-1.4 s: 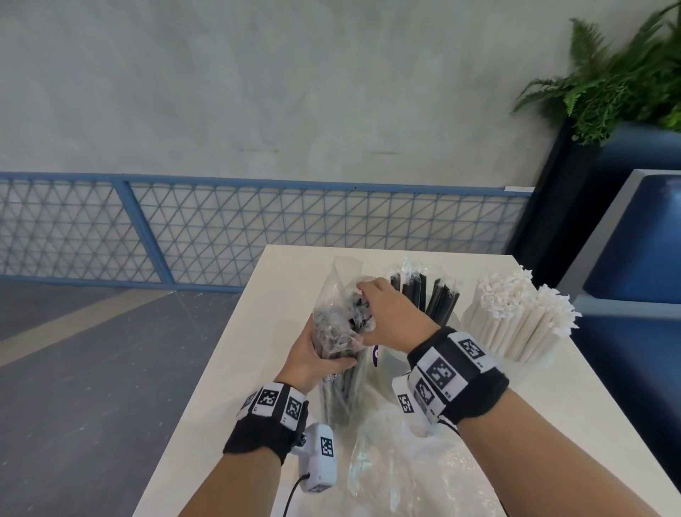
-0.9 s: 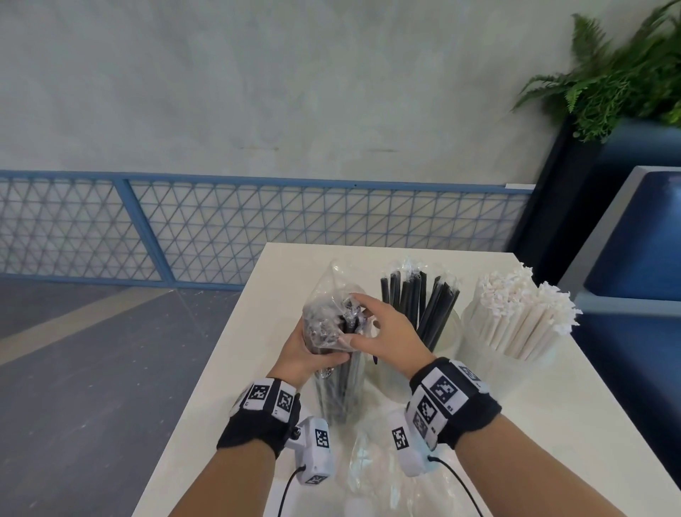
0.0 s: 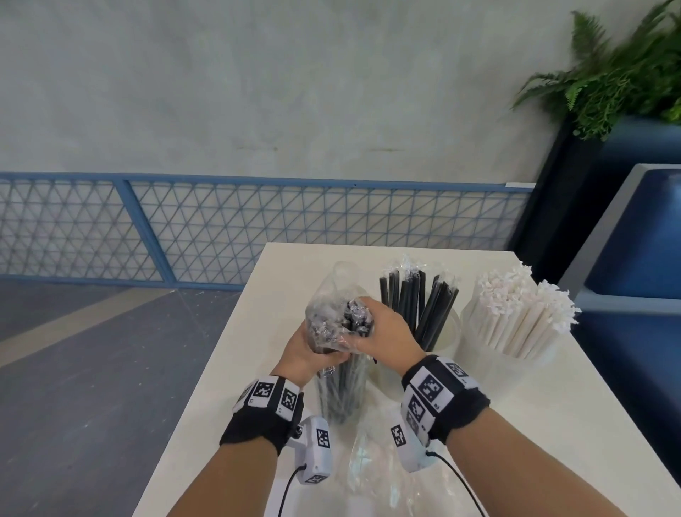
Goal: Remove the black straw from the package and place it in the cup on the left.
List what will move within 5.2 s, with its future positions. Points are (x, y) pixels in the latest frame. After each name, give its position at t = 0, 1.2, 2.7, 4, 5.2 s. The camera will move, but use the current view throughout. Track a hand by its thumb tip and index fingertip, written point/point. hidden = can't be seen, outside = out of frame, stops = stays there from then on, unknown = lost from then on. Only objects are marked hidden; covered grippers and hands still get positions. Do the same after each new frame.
bundle of wrapped black straws: (355, 336) (380, 295) (471, 256) hidden hidden
left hand: (347, 359)/(340, 328) (355, 349)/(340, 310) (347, 351)/(330, 324) (340, 361)/(333, 333) (344, 363)/(343, 340)
right hand: (338, 334)/(345, 298) (378, 260)/(391, 243) (446, 238)/(455, 239) (349, 307)/(357, 305) (359, 284)/(365, 283)

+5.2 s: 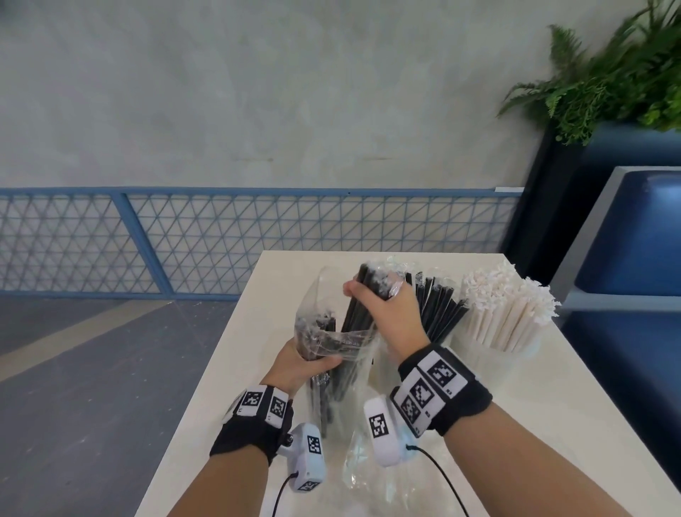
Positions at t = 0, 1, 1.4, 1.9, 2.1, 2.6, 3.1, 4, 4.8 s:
clear plastic straw bag: (333, 346) (317, 345) (317, 340) (329, 332) (325, 332) (338, 353) (344, 354) (349, 352) (322, 341)
bundle of wrapped black straws: (359, 320) (441, 262) (426, 273) (401, 312) hidden hidden hidden hidden hidden
bundle of wrapped black straws: hidden (314, 363) (319, 359) (331, 354) (328, 355) (339, 374) (346, 364) (399, 275) (400, 296)
left hand: (338, 362)/(337, 339) (330, 350)/(323, 334) (329, 333)/(321, 321) (342, 331)/(336, 315) (340, 334)/(334, 317) (379, 367)/(373, 305) (372, 355)/(346, 307) (360, 368)/(352, 340) (324, 331)/(317, 316)
right hand: (349, 284)/(355, 282) (420, 250)/(423, 248) (403, 270)/(413, 264) (390, 266)/(392, 258) (382, 299)/(387, 287) (313, 347)/(326, 334) (327, 317)/(334, 308) (387, 250)/(389, 246) (382, 286)/(395, 277)

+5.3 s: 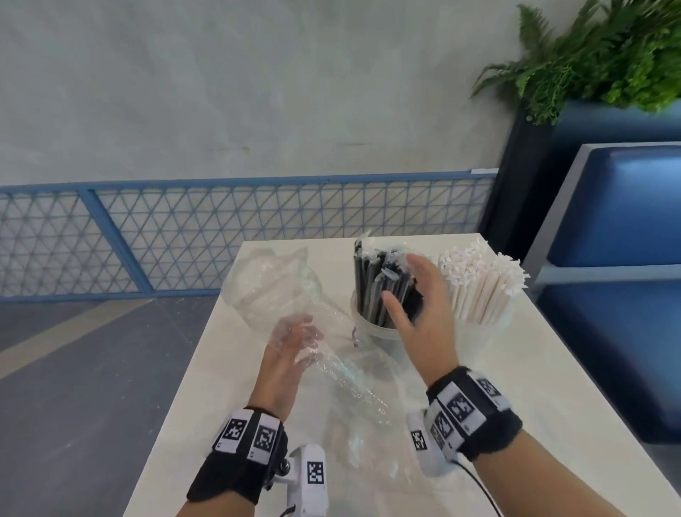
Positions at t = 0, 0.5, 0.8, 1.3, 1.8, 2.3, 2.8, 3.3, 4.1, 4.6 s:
clear plastic straw bag: (309, 339) (355, 358) (386, 378) (498, 397) (483, 440) (474, 442) (408, 424) stops
left hand: (306, 331)/(315, 321) (357, 358)/(320, 336) (358, 365)/(326, 335) (411, 359)/(413, 383) (469, 446)/(465, 397) (491, 494)/(452, 411) (470, 401)/(445, 388) (390, 326)/(365, 258) (413, 273)/(378, 216) (401, 300)/(381, 237)
right hand: (383, 292)/(406, 260) (431, 385)/(422, 383) (463, 400)/(456, 384) (577, 393)/(591, 363) (499, 475)/(514, 402) (518, 487)/(520, 408) (487, 441)/(506, 375) (389, 320)/(417, 278) (389, 255)/(404, 216) (380, 276)/(401, 234)

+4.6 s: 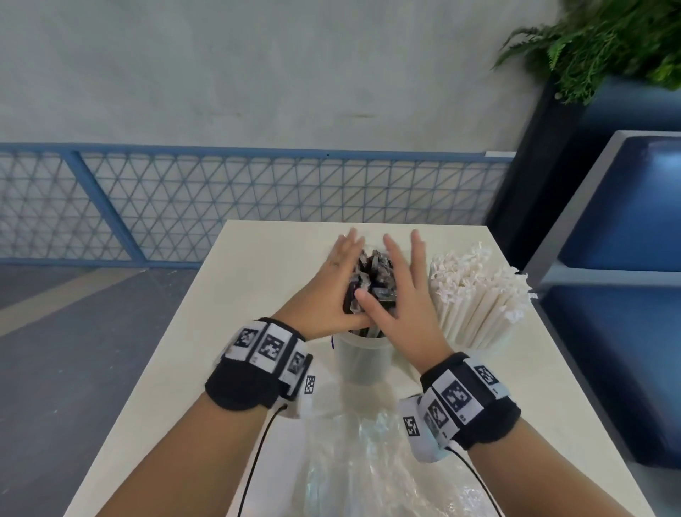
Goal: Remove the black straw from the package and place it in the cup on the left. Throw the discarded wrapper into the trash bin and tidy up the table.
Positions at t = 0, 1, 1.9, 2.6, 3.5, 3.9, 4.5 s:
clear plastic straw bag: (372, 460) (372, 460) (427, 478) (349, 410) (485, 388) (669, 504) hidden
empty clear plastic wrapper: (351, 474) (351, 474) (421, 494) (354, 429) (476, 410) (651, 510) hidden
left hand: (379, 314)/(362, 236) (375, 312)/(337, 236) (386, 450)/(388, 436) (300, 413)/(304, 398) (443, 394)/(453, 370) (546, 447)/(593, 455) unknown
right hand: (354, 288)/(385, 236) (357, 286)/(405, 230) (441, 473)/(433, 447) (395, 395)/(386, 398) (502, 445)/(503, 403) outside unknown

